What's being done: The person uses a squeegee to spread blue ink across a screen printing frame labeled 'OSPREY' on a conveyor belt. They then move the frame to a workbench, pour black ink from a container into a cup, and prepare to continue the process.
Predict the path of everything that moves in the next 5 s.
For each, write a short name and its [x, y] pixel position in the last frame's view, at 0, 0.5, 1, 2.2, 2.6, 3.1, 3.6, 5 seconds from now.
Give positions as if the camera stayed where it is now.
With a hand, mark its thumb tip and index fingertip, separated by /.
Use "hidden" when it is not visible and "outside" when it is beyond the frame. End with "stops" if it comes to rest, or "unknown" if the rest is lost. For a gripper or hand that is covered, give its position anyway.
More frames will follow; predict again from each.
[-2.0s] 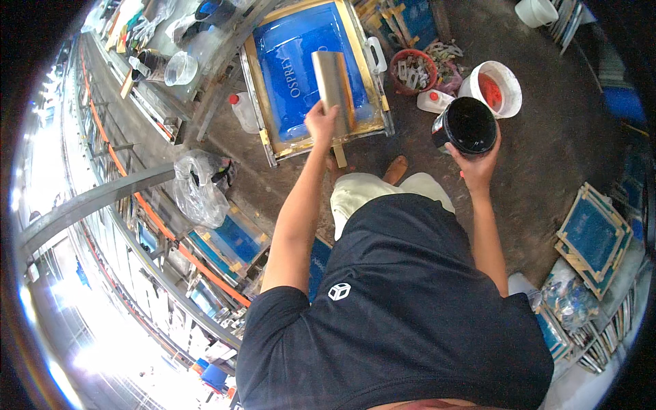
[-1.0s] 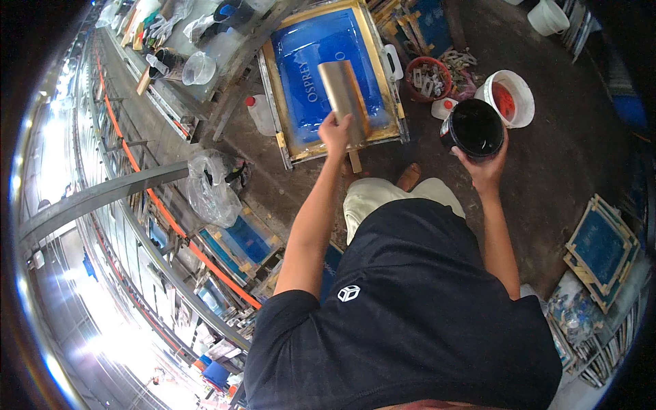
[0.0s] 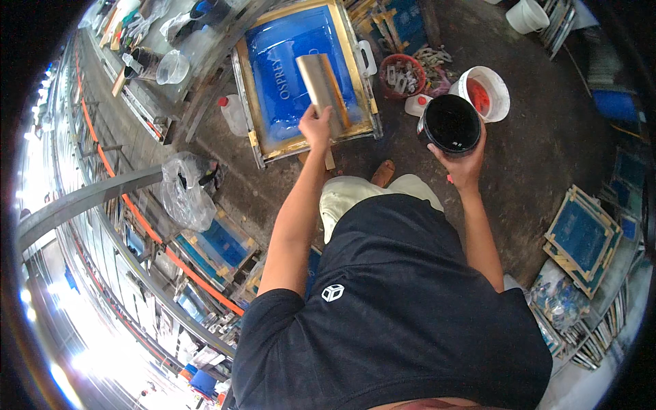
wooden squeegee with orange blade: [321, 92] [275, 101] [275, 97] [251, 106] [244, 107] stops
black ink tub with white label: [449, 125] [414, 113] [373, 110] [316, 105] [274, 83] [206, 65] [174, 82] [165, 72]
clear plastic cup: [173, 68] [173, 68] [173, 68] [173, 68] [178, 68] [178, 86] [162, 104] [150, 93]
left hand: [326, 107]/[320, 105] [285, 114]/[277, 114] [286, 116]/[279, 113] [244, 111]/[239, 115] [204, 70]/[175, 82] [202, 93]/[185, 86] [189, 109]/[170, 100] [175, 102]/[163, 86]
right hand: [430, 148]/[475, 114] [405, 140]/[433, 90] [377, 135]/[382, 85] [286, 138]/[333, 79] [245, 120]/[277, 51] [212, 95]/[207, 34] [189, 98]/[168, 56] [170, 88]/[155, 53]

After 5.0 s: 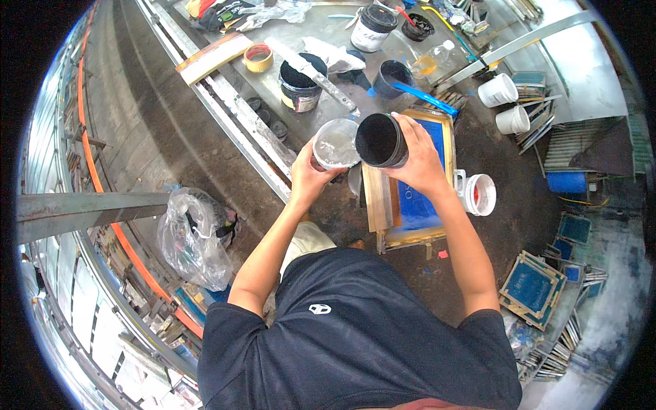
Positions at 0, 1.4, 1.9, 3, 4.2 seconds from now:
black ink tub with white label: [381, 140] [368, 99] stops
clear plastic cup: [336, 145] [276, 153] [271, 155] [284, 137] [424, 214]
long metal spatula: [312, 74] [312, 74] [312, 74] [358, 110] [480, 232]
left hand: [345, 169]/[322, 134] [277, 176]/[249, 147] [277, 178]/[244, 150] [293, 163]/[266, 131] [408, 226]/[404, 196]
right hand: [384, 165]/[396, 115] [368, 112]/[367, 57] [344, 76]/[356, 60] [413, 115]/[406, 95] [490, 222]/[491, 218]

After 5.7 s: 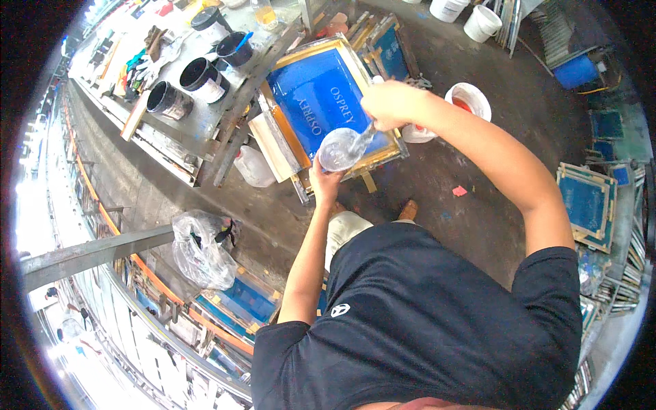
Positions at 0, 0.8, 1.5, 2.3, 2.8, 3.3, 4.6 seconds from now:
clear plastic cup: [339, 151] [340, 155] [332, 149] [328, 156] stops
long metal spatula: [367, 135] [362, 127] [362, 133] [356, 135] [346, 134] [342, 136] [354, 140]
left hand: [352, 166]/[326, 149] [351, 170]/[329, 157] [345, 163]/[319, 152] [341, 169]/[314, 159] [337, 173]/[310, 163] stops
right hand: [380, 122]/[381, 117] [377, 122]/[378, 113] [370, 120]/[367, 111] [361, 127]/[360, 116] [356, 130]/[353, 121] [355, 130]/[349, 121] [358, 127]/[356, 117]

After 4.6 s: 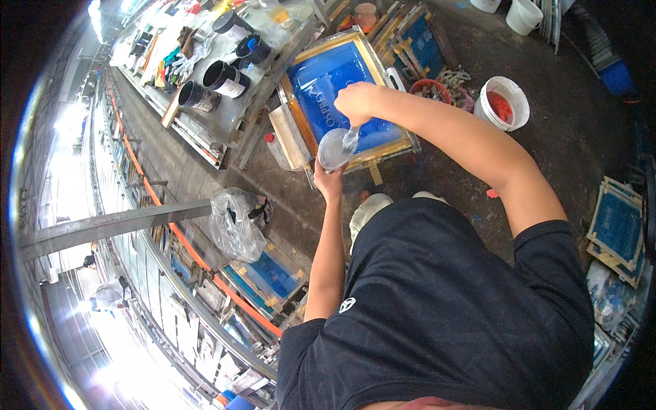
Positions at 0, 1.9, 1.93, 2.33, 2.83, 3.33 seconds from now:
clear plastic cup: [336, 149] [342, 150] [343, 150] [332, 152] [329, 149] [314, 149]
long metal spatula: [353, 133] [355, 119] [359, 118] [389, 113] [388, 112] [357, 130]
left hand: [346, 163]/[324, 152] [346, 163]/[325, 144] [346, 163]/[327, 143] [331, 169]/[317, 148] [329, 165]/[312, 146] [329, 162]/[303, 154]
right hand: [355, 121]/[355, 111] [367, 109]/[366, 99] [372, 108]/[371, 98] [412, 102]/[412, 94] [404, 100]/[402, 94] [363, 112]/[357, 108]

